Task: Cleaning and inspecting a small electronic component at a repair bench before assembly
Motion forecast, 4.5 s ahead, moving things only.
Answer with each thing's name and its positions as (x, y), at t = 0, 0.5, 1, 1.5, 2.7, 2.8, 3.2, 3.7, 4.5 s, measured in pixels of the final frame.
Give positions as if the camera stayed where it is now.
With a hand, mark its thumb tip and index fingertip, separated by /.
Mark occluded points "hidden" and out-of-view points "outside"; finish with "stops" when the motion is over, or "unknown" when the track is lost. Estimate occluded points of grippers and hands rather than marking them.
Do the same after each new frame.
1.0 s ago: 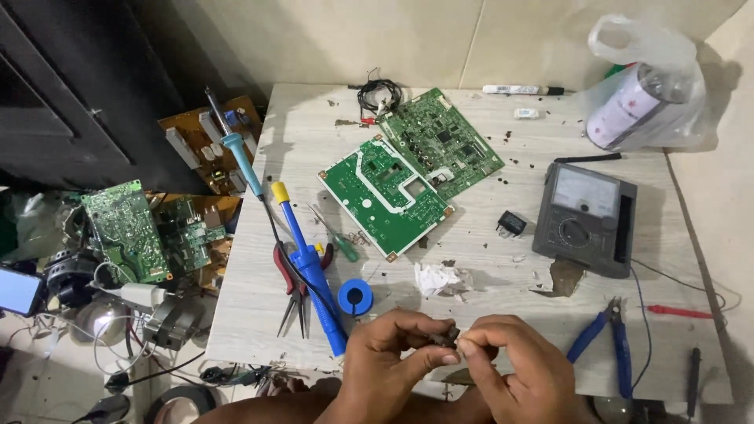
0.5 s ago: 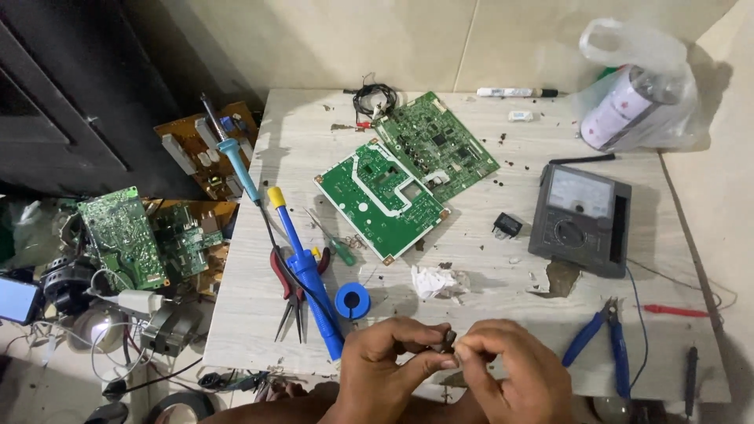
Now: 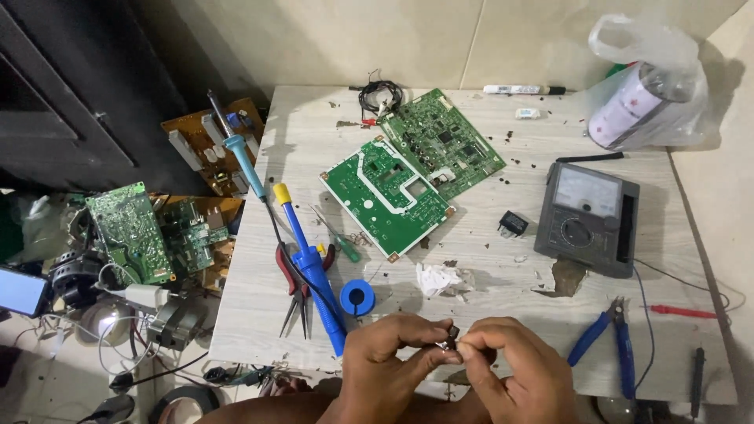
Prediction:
small dark electronic component: (448, 338) (448, 342) (450, 344) (451, 342) (446, 346) (447, 350) (448, 346) (450, 344) (418, 320)
left hand: (458, 361)/(443, 336) (457, 362)/(445, 342) (452, 358)/(440, 339) (453, 359)/(438, 339) (448, 360)/(431, 339) (449, 362)/(430, 339) (451, 366)/(434, 341) (449, 357)/(433, 336) (408, 326)/(414, 307)
right hand: (467, 347)/(467, 345) (466, 348)/(465, 349) (470, 348)/(470, 352) (472, 348)/(472, 352) (472, 352)/(472, 354) (473, 354)/(470, 357) (475, 354)/(475, 356) (478, 357)/(475, 352) (492, 306)/(487, 310)

